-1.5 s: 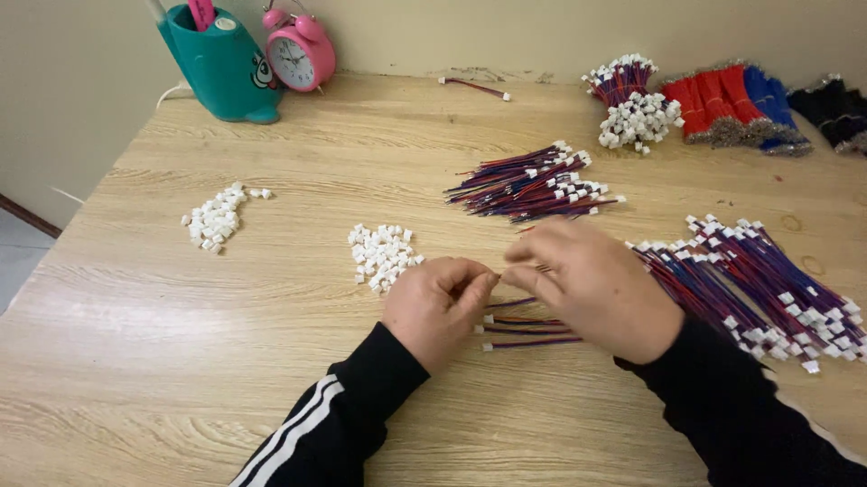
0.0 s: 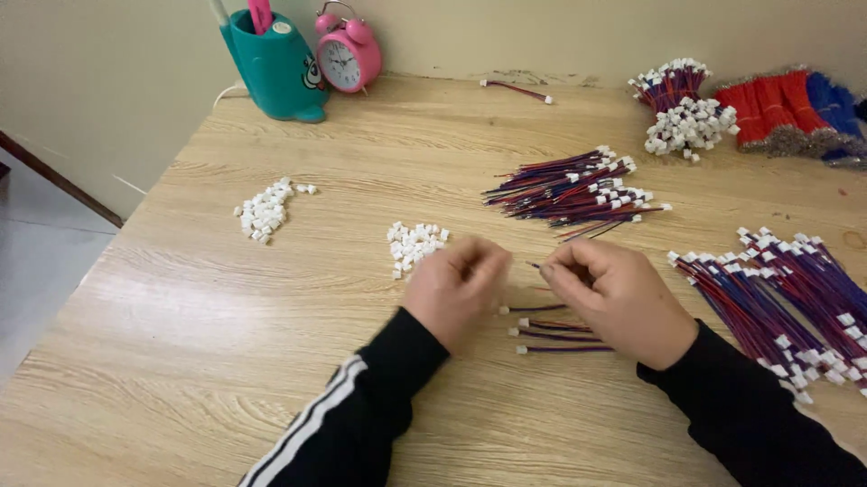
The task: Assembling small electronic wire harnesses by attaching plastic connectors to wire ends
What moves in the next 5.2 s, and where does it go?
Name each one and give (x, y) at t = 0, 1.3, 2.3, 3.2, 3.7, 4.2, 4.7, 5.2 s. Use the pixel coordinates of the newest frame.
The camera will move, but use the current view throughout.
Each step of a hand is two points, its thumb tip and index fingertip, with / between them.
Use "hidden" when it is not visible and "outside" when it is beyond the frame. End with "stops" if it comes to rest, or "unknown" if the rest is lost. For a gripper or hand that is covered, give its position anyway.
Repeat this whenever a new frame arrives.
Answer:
red and blue wire pair with white plug: (538, 266) (534, 271) (538, 270) (535, 277) (534, 282) (534, 281) (536, 285) (537, 287)
left hand: (496, 261)/(502, 257) (446, 252)/(447, 243) (469, 249)/(475, 242) (509, 275)/(515, 268) (510, 277)/(523, 271) stops
right hand: (547, 272)/(544, 279) (548, 276)/(543, 284) (550, 275)/(545, 283) (545, 282)/(544, 286) (546, 288)/(549, 291) (548, 287)/(551, 292) (548, 291)/(555, 297) (544, 294)/(555, 298)

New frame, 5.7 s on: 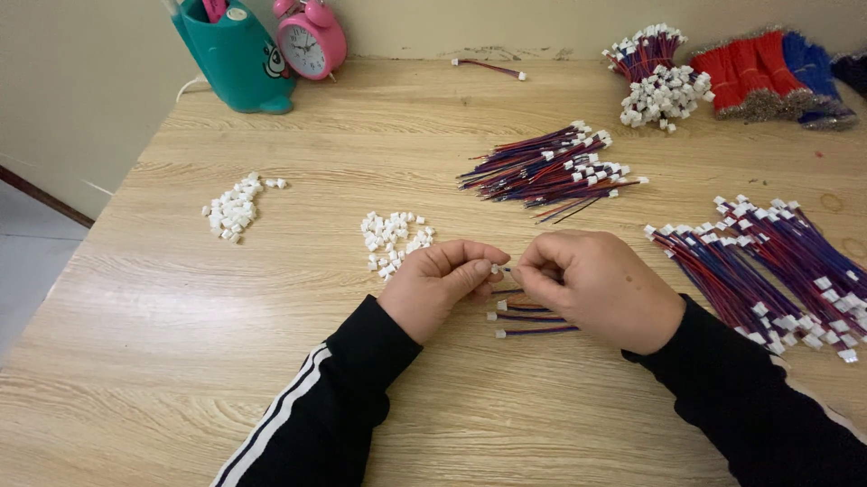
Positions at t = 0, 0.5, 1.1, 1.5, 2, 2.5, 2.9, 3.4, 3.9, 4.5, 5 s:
red and blue wire pair with white plug: (511, 269) (510, 269) (507, 271) (507, 259) (507, 255) (508, 257) (511, 257) (511, 258) (508, 259) (552, 280) (558, 292)
left hand: (488, 264)/(500, 257) (488, 266)/(500, 257) (492, 268)/(503, 259) (494, 257)/(498, 250) (499, 255)/(503, 248) (490, 251)/(498, 248) (492, 253)/(500, 249) (491, 255)/(498, 251) (493, 256)/(498, 251) (541, 303)/(536, 272) (539, 298)/(537, 278)
right hand: (520, 276)/(527, 280) (519, 278)/(528, 282) (514, 274)/(519, 278) (514, 265)/(515, 267) (516, 256)/(515, 259) (516, 263)/(523, 266) (522, 258)/(532, 266) (525, 259)/(533, 265) (514, 262)/(527, 271) (641, 181)/(641, 170) (655, 184)/(660, 184)

